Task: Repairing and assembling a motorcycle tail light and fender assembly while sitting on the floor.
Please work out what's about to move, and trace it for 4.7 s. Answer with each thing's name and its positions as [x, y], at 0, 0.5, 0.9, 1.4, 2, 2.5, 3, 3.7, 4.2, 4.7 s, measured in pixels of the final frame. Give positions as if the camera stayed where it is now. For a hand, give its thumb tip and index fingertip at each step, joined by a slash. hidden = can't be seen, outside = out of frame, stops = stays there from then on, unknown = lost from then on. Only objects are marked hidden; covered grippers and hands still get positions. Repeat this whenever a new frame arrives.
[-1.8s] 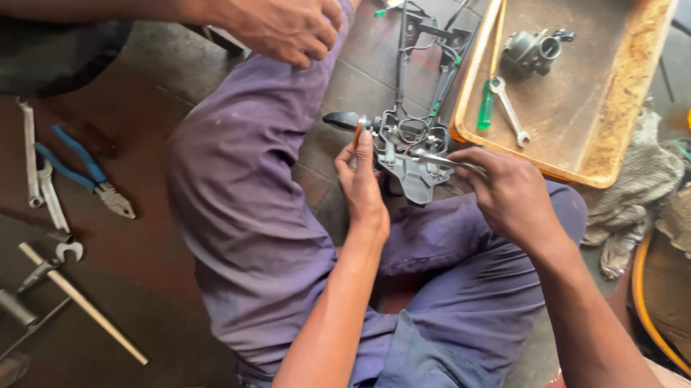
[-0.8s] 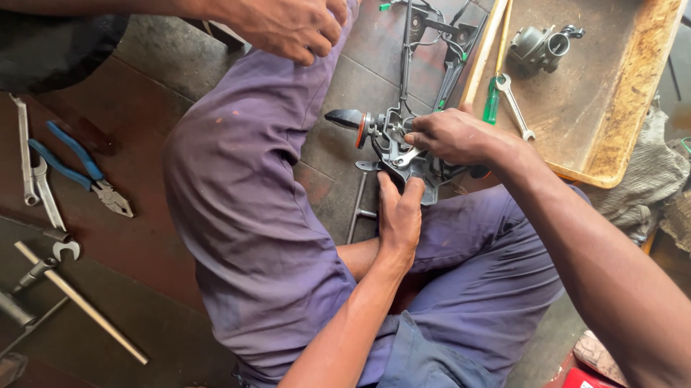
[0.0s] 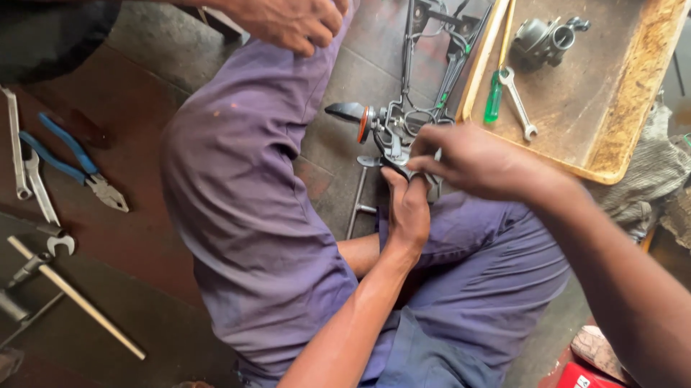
small open-end wrench: [410, 158] [408, 156] [409, 159] [408, 162] [416, 142] [414, 150] [419, 152] [409, 151] [418, 146] [409, 159]
left hand: [419, 177]/[419, 184] [424, 181]/[406, 170] [421, 180]/[410, 173] [420, 180]/[412, 173] [424, 182]/[403, 177] [425, 183]/[415, 178] [423, 183]/[418, 179] [425, 180]/[407, 172] [429, 188]/[426, 181] [429, 186]/[428, 181]
right hand: [416, 163]/[431, 154] [409, 146]/[421, 145] [413, 151]/[417, 139] [420, 160]/[423, 142] [418, 143]/[428, 143] [409, 155]/[416, 148] [425, 152]/[429, 144] [409, 155]/[410, 148] [424, 144]/[434, 143] [407, 155]/[418, 147]

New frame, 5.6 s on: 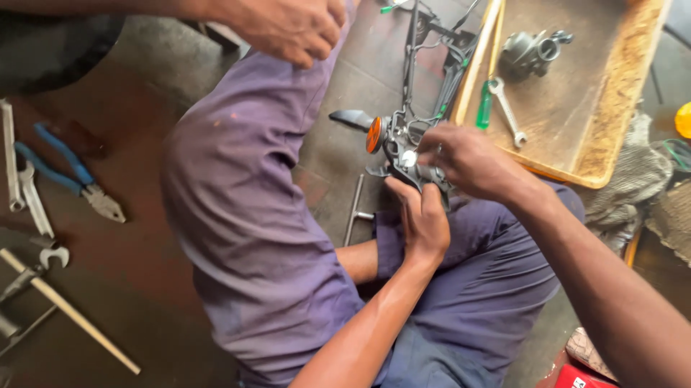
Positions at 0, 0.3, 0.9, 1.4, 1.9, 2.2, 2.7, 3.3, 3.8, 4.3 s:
motorcycle tail fender bracket assembly with indicators: [416, 131] [421, 132] [398, 143] [396, 145] stops
small open-end wrench: [411, 158] [502, 105] [484, 140] stops
left hand: [425, 186]/[398, 176] [421, 188]/[413, 181] [357, 119]/[367, 107] [366, 132]/[374, 125] [369, 132]/[377, 127] [377, 134]/[377, 129] [380, 140]/[376, 135] [381, 143]/[378, 135] stops
right hand: [434, 158]/[434, 148] [508, 111]/[513, 107] [402, 157]/[400, 136] [396, 144]/[397, 131] [393, 146]/[404, 125] [400, 143]/[399, 132] [397, 144]/[400, 133] [402, 137]/[407, 118] [403, 131]/[410, 123] [399, 151]/[402, 139]

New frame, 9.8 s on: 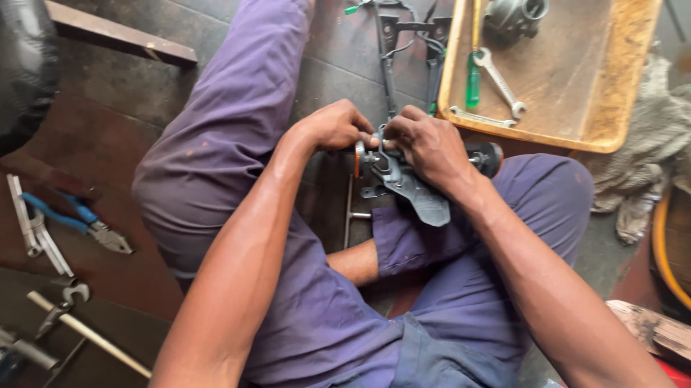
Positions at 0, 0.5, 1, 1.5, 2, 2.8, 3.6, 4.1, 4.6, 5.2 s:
motorcycle tail fender bracket assembly with indicators: [387, 144] [375, 148] [401, 143] [399, 144] [398, 141] [391, 143] [398, 139] [396, 136] [393, 143] [397, 137]
larger open-end wrench: [500, 83] [500, 83] [500, 83] [530, 52] [395, 173] [411, 132] [397, 110] [379, 171] [398, 126] [407, 87]
left hand: [376, 143]/[374, 138] [362, 153]/[360, 147] [365, 146]/[362, 145] [374, 137]/[356, 146] [373, 135]/[351, 148] [372, 133]/[348, 142] stops
right hand: [388, 142]/[391, 133] [374, 154]/[378, 143] [440, 96]/[431, 83] [506, 56]/[518, 59] [384, 180]/[381, 163] [387, 124]/[398, 121] [398, 90]/[401, 103] [390, 191]/[372, 177] [388, 121]/[397, 119] [399, 74]/[402, 89]

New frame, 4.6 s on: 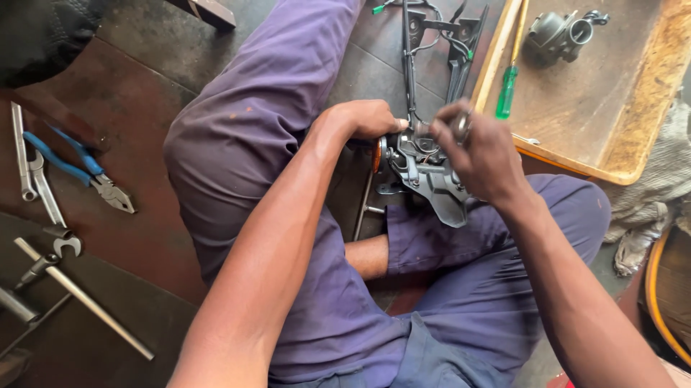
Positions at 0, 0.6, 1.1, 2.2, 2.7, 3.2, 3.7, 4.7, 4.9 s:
larger open-end wrench: [445, 127] [458, 91] [420, 164] [419, 164] [444, 137] [409, 169] [425, 112] [571, 123] [531, 143]
left hand: [408, 126]/[381, 134] [407, 127]/[379, 133] [407, 126]/[381, 134] [407, 124]/[380, 133] [408, 124]/[382, 132] [393, 132]/[388, 139] [399, 128]/[392, 135] [383, 120]/[383, 117] [425, 125]/[431, 123]
right hand: [441, 120]/[447, 120] [456, 76]/[454, 91] [409, 171]/[416, 157] [436, 185]/[414, 166] [437, 130]/[440, 126] [419, 188]/[403, 166] [412, 111]/[414, 125] [574, 89]/[548, 113] [513, 137]/[524, 146]

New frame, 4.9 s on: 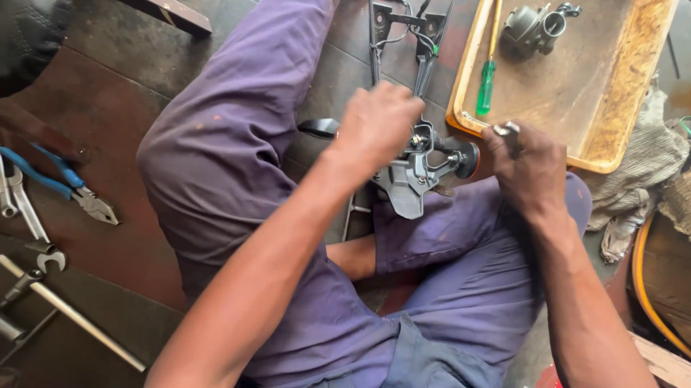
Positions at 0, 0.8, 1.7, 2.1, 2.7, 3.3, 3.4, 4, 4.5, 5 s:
left hand: [403, 118]/[409, 116] [401, 140]/[405, 131] [401, 137]/[402, 134] stops
right hand: [490, 126]/[500, 134] [455, 156]/[446, 128] [453, 156]/[448, 132] stops

